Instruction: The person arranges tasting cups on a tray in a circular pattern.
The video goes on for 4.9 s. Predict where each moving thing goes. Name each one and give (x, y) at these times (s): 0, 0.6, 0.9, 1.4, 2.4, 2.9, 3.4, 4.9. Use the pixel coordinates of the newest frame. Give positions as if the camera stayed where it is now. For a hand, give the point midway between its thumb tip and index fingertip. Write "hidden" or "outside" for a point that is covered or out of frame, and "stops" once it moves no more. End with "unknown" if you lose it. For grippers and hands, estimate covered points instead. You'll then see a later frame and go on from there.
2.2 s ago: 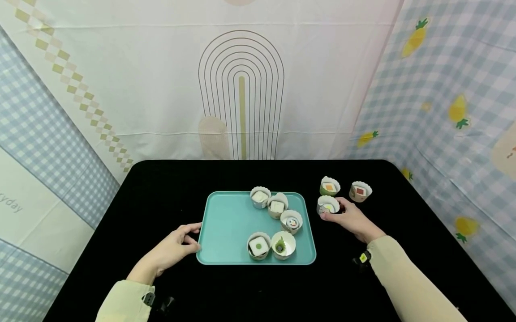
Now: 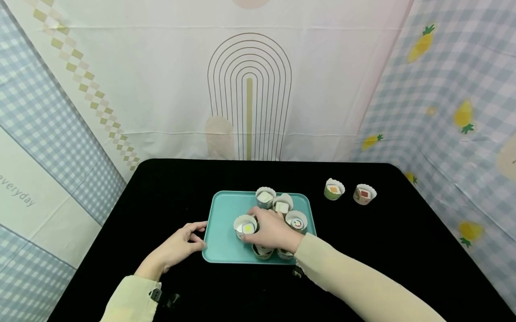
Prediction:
paper tasting cup with red-topped white cube: (364, 194) (364, 194) (364, 194) (364, 194) (364, 194) (365, 193) (364, 195) (353, 181)
right hand: (246, 225) (244, 232) (245, 233) (250, 224) (367, 186) (368, 192) (359, 194) (351, 181)

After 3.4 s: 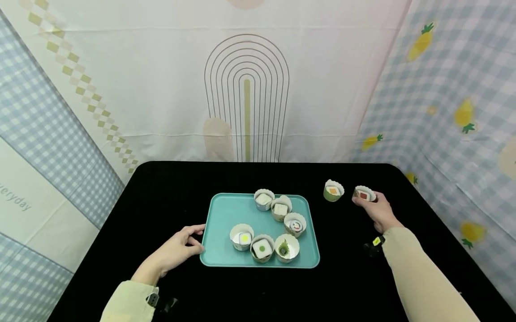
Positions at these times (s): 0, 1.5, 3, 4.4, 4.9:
paper tasting cup with red-topped white cube: (364, 196) (352, 183) (242, 210) (239, 216) (239, 217)
right hand: (358, 195) (350, 182) (242, 208) (247, 210) (247, 210)

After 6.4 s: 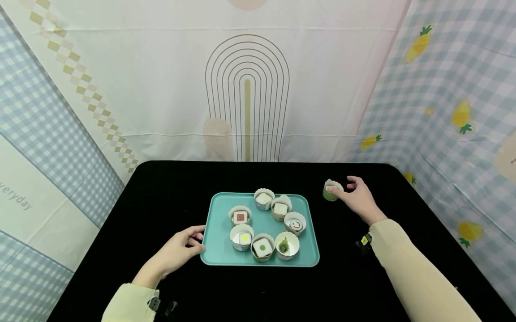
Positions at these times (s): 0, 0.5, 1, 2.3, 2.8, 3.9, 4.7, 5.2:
green paper tasting cup with orange-topped white cube: (332, 191) (333, 190) (333, 189) (333, 190) (335, 186) (260, 194) (244, 190) (242, 197)
right hand: (342, 182) (336, 190) (334, 190) (332, 193) (335, 187) (259, 195) (243, 190) (243, 192)

